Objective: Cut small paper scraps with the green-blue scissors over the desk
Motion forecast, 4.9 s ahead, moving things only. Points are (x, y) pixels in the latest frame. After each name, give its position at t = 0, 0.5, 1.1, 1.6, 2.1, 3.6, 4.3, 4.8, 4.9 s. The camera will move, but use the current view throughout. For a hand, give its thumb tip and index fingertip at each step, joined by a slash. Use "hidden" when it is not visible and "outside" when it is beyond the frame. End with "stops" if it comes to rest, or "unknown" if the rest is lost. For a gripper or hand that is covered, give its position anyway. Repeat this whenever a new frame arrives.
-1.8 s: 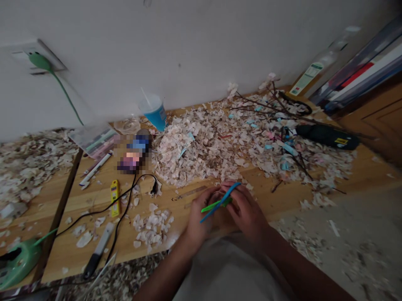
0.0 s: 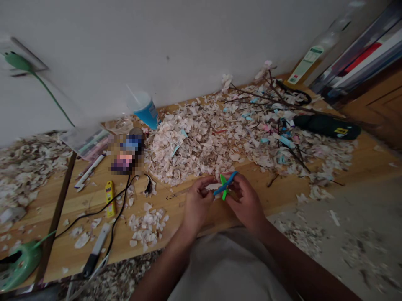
green-blue scissors: (225, 186) (223, 189) (222, 192) (221, 195) (219, 197) (216, 196) (220, 194) (231, 190) (229, 189)
small pale paper scrap: (214, 186) (215, 189) (216, 189) (218, 189) (217, 189) (215, 188) (219, 189) (203, 179) (202, 179)
left hand: (214, 194)/(215, 179) (217, 195)/(220, 191) (219, 193)/(217, 189) (215, 195)/(218, 186) (216, 193)/(218, 187) (217, 194)/(226, 190) (218, 196)/(221, 185) (204, 178)/(199, 175) (204, 178)/(198, 174)
right hand: (224, 192)/(224, 177) (227, 191)/(223, 176) (228, 192)/(224, 179) (228, 193)/(223, 182) (227, 194)/(221, 184) (226, 193)/(214, 181) (229, 194)/(219, 180) (232, 197)/(225, 187) (231, 197)/(225, 189)

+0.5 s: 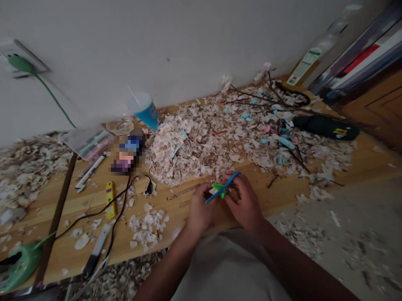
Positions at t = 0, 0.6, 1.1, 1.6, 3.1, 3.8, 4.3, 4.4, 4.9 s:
green-blue scissors: (223, 189) (223, 192) (221, 195) (220, 198) (216, 196) (220, 195) (231, 190) (229, 190) (222, 194)
small pale paper scrap: (215, 190) (216, 189) (219, 189) (218, 189) (216, 189) (219, 189) (203, 179) stops
left hand: (217, 195)/(220, 191) (219, 193)/(217, 189) (215, 195)/(219, 186) (216, 194)/(218, 188) (218, 195)/(226, 190) (219, 197)/(221, 185) (204, 178)/(199, 175) (204, 179)/(198, 174) (203, 181)/(198, 182)
right hand: (227, 191)/(223, 177) (228, 192)/(224, 179) (228, 194)/(223, 182) (228, 195)/(222, 184) (226, 193)/(214, 181) (229, 194)/(220, 180) (233, 197)/(225, 187) (232, 197)/(225, 189) (225, 207)/(223, 197)

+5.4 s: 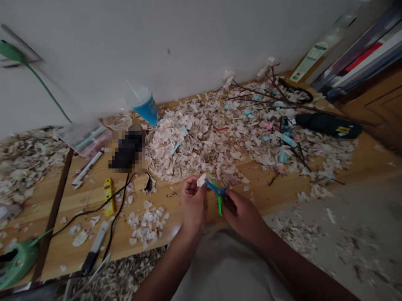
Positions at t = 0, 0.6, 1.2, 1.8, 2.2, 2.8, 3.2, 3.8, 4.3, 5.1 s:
left hand: (206, 181)/(200, 180) (210, 181)/(205, 179) (210, 182)/(204, 180) (210, 184)/(205, 181) (210, 184)/(206, 181) (211, 184)/(208, 181) (212, 186)/(208, 182) (212, 186)/(209, 183) (211, 186)/(209, 183) (210, 185)/(211, 187)

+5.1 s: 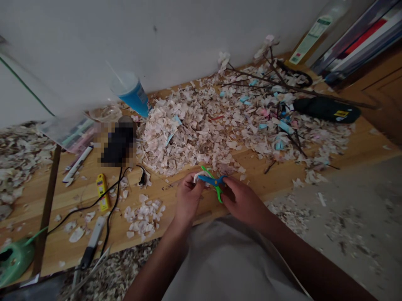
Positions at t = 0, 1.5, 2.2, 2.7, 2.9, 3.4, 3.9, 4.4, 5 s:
small pale paper scrap: (198, 177) (199, 179) (200, 178) (202, 178) (205, 178) stops

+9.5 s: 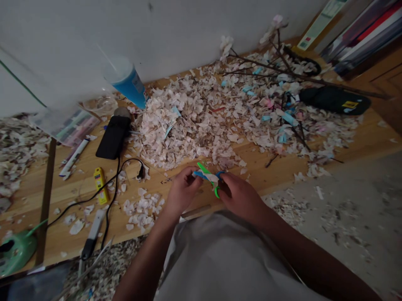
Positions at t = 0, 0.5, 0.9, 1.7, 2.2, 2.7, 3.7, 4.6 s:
green-blue scissors: (212, 178) (211, 178) (212, 178) (213, 179) (214, 180) (220, 172) (226, 171) (214, 183)
small pale paper scrap: (209, 177) (207, 179) (208, 179) (206, 183) (208, 183) (199, 175) (206, 179) (201, 174)
left hand: (203, 177)/(203, 174) (200, 175)/(201, 175) (204, 173)/(202, 176) (203, 177)/(204, 179) (202, 180)/(203, 181) (205, 175)/(205, 177) (212, 179)/(207, 180) (210, 177)/(204, 175)
right hand: (220, 189)/(218, 185) (221, 190)/(218, 185) (221, 190)/(218, 184) (221, 190)/(219, 188) (222, 189)/(219, 186) (225, 185)/(224, 182) (217, 182)/(221, 172) (218, 198)/(215, 188)

